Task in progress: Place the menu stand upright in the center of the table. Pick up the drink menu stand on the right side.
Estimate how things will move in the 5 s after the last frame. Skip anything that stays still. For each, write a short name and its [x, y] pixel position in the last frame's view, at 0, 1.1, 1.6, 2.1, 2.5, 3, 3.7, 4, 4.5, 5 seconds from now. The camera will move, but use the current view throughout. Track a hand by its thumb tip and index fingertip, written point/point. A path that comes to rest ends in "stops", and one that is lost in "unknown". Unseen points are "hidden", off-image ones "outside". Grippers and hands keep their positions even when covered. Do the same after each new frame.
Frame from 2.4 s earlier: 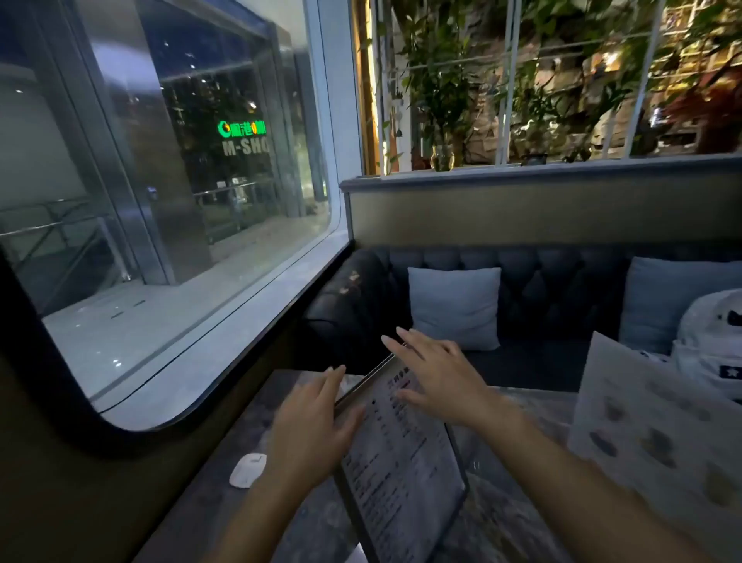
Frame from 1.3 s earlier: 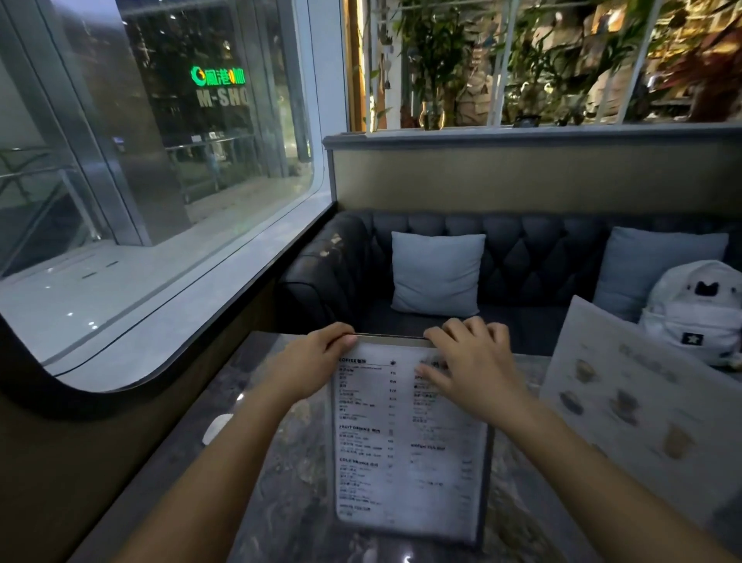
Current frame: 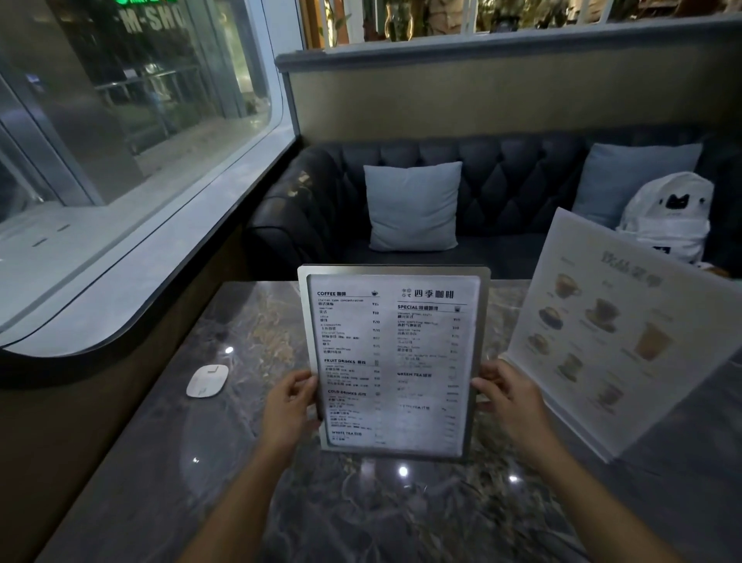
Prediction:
acrylic picture drink menu stand: [603, 331] [603, 331] [603, 331] [626, 334] [641, 334] [635, 334] [628, 349] [637, 349] [651, 355] [669, 389]
left hand: [313, 379]/[321, 377] [402, 382]/[387, 356] [551, 394]/[533, 352] [608, 285]/[597, 229] [656, 254]/[663, 227] [667, 245]/[642, 254] [580, 361]/[549, 330] [578, 387]/[566, 336] [577, 380]/[575, 346] [559, 392]/[550, 407]
right hand: [472, 380]/[467, 375] [591, 407]/[595, 401] [660, 407]/[698, 400] [671, 386]/[667, 392] [681, 385]/[675, 383] [688, 348]/[674, 342] [696, 361]/[686, 361] [703, 360]/[707, 366] [712, 373]/[707, 367] [737, 392]/outside

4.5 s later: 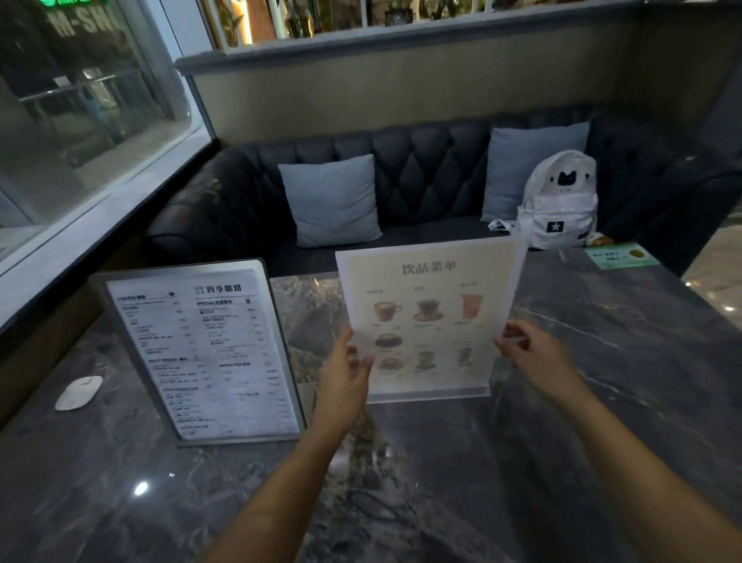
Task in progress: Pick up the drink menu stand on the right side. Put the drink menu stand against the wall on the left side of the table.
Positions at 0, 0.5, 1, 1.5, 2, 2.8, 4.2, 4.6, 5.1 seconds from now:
acrylic picture drink menu stand: [429, 324] [409, 353] [197, 368] outside outside outside outside outside outside
left hand: [372, 354]/[366, 323] [327, 366]/[319, 380] [88, 418]/[92, 419] outside outside outside outside outside outside
right hand: [492, 334]/[491, 330] [487, 349]/[488, 357] [309, 352]/[306, 364] [87, 395]/[92, 407] [4, 401]/outside outside outside outside [22, 262]/[36, 230]

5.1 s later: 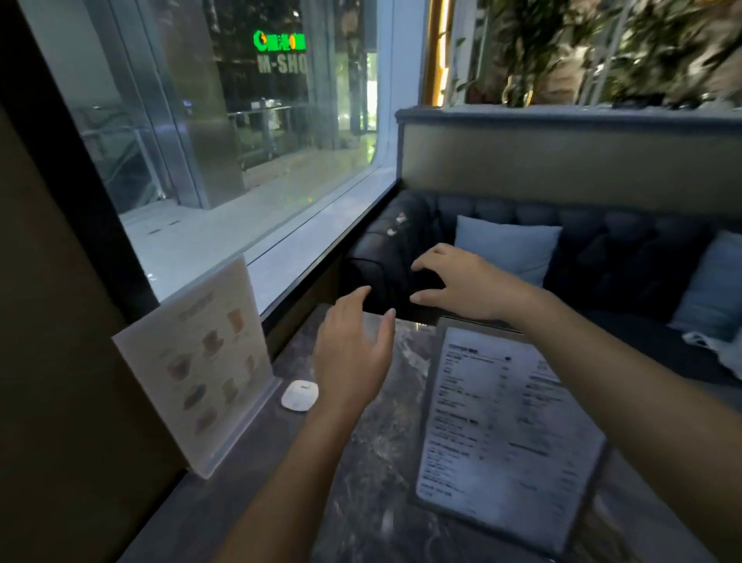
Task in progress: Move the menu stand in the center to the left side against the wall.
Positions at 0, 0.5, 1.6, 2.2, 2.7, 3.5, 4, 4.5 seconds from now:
metal-framed text menu stand: [510, 435] [495, 430] [480, 430] [420, 422] [283, 444] [177, 504] [161, 521] [133, 537]
left hand: [391, 309]/[370, 283] [457, 327]/[450, 309] [419, 435]/[420, 428] [363, 473]/[373, 470] outside/[159, 556] outside outside outside
right hand: [408, 293]/[408, 262] [568, 353]/[566, 329] [575, 478]/[573, 481] [529, 458]/[526, 462] [346, 457]/[338, 467] [214, 472]/[210, 485] [245, 513]/[245, 501] [226, 495]/[228, 483]

